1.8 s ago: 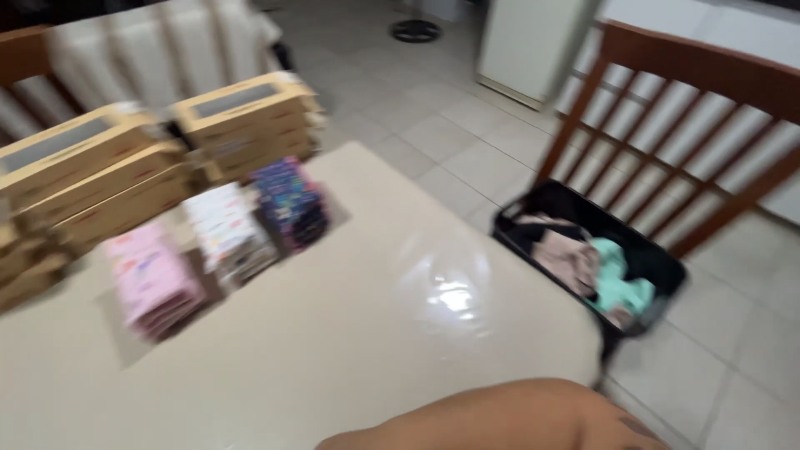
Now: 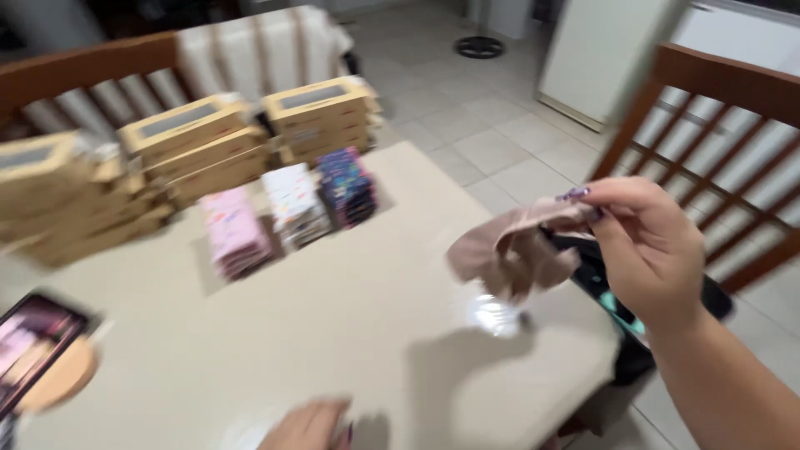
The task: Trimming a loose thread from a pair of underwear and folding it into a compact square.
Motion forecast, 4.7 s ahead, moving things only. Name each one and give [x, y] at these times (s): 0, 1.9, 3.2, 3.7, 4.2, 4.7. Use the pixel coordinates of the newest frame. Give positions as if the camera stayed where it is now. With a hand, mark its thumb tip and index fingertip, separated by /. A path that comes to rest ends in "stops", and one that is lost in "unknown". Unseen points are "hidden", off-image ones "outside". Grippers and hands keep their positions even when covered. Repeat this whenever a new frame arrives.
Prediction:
beige-pink thong underwear: [515, 247] [322, 328] [325, 407] [350, 383] [338, 382] [333, 384]
left hand: [344, 429]/[339, 380] [184, 404]/[189, 392] [133, 449]/[133, 427] [205, 434]/[213, 409] outside/[326, 403] outside/[335, 421]
right hand: [597, 209]/[589, 201] [448, 236]/[459, 251] [458, 272]/[463, 277] [414, 297]/[410, 291] outside/[407, 434] [360, 397]/[369, 408]

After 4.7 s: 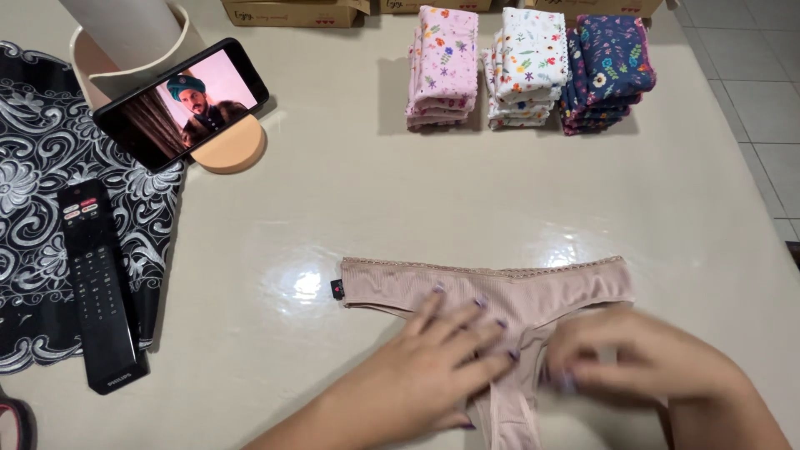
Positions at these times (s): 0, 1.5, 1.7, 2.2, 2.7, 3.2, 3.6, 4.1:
beige-pink thong underwear: [506, 312] [493, 315] [495, 316] [483, 321] [492, 320] [493, 319] [493, 318] [485, 312]
left hand: [470, 426]/[509, 360] [388, 317]/[406, 316] [371, 311]/[398, 305] [373, 313]/[385, 311] [475, 403]/[482, 316] [482, 400]/[484, 310] [479, 431]/[504, 354] [488, 413]/[514, 387]
right hand: [566, 362]/[558, 373] [492, 426]/[513, 424] [501, 428]/[507, 429] [519, 433]/[493, 428] [601, 264]/[614, 247] [611, 258]/[613, 249] [544, 328]/[532, 326] [520, 316]/[508, 309]

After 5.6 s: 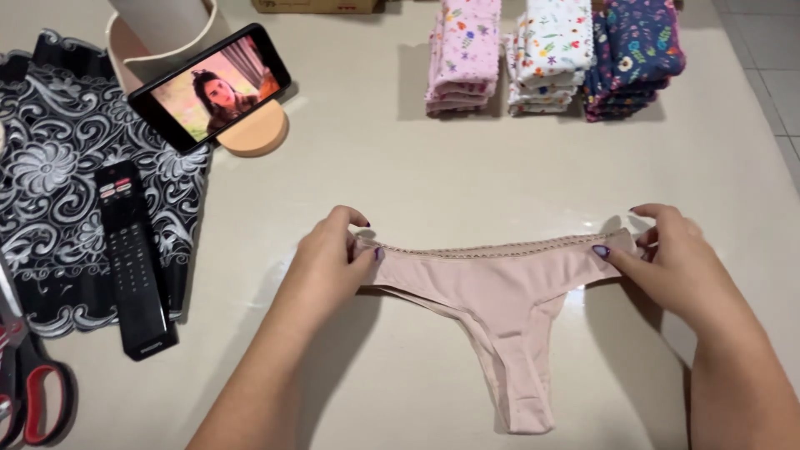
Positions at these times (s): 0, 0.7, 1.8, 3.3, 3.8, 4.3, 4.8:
beige-pink thong underwear: [502, 300] [507, 294] [524, 297] [503, 305] [509, 309] [517, 312] [505, 292]
left hand: [370, 252]/[364, 231] [379, 240]/[373, 217] [508, 338]/[516, 315] [481, 290]/[469, 270] [493, 275]/[487, 260] [511, 285]/[523, 243] [563, 329]/[575, 273]
right hand: [605, 250]/[633, 215] [643, 238]/[649, 212] [632, 224]/[648, 200] [542, 274]/[536, 261] [547, 302]/[541, 284] [557, 298]/[551, 295] [570, 268]/[590, 246]

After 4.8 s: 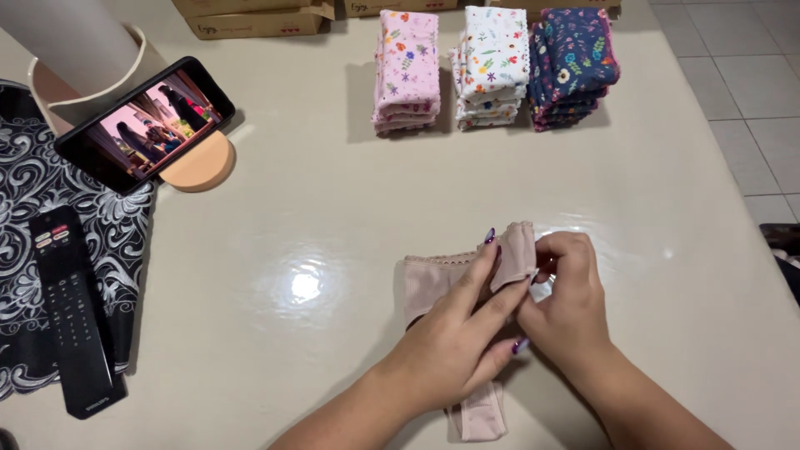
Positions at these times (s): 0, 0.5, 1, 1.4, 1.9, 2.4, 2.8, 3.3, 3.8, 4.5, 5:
beige-pink thong underwear: [460, 306] [473, 313] [471, 314] [471, 310] [476, 314] [472, 314] [474, 313] [472, 314] [471, 314] [466, 315] [454, 317]
left hand: [514, 341]/[522, 285] [502, 344]/[490, 275] [489, 383]/[494, 303] [484, 380]/[483, 307] [492, 354]/[467, 276] [506, 372]/[485, 293] [500, 369]/[482, 291] [497, 375]/[487, 296] stops
right hand: [523, 276]/[539, 254] [558, 253]/[554, 226] [549, 227]/[544, 212] [593, 263]/[570, 248] [584, 273]/[565, 250] [580, 265]/[564, 249] [587, 258]/[574, 239] [598, 274]/[574, 265] [583, 262]/[581, 270] [585, 263]/[565, 244] [496, 280]/[486, 240]

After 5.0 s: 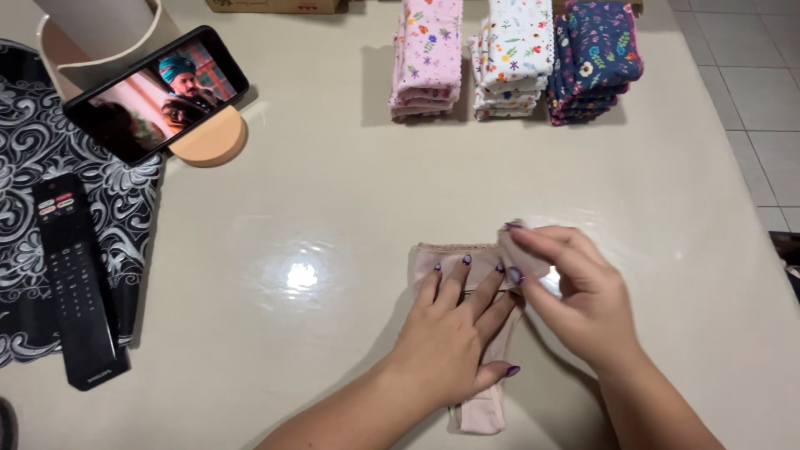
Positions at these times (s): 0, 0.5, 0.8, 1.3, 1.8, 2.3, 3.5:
beige-pink thong underwear: [475, 310] [467, 315] [476, 328] [479, 321] [479, 319] [481, 324] [484, 282]
left hand: [512, 371]/[511, 291] [503, 380]/[498, 300] [456, 348]/[452, 332] [425, 302]/[455, 264] [437, 288]/[442, 270] [477, 340]/[477, 277] [478, 335]/[485, 280]
right hand: [522, 274]/[515, 233] [486, 278]/[465, 253] [479, 288]/[464, 270] [558, 253]/[542, 252] [517, 284]/[489, 275] [511, 298]/[471, 283] [508, 315]/[499, 296]

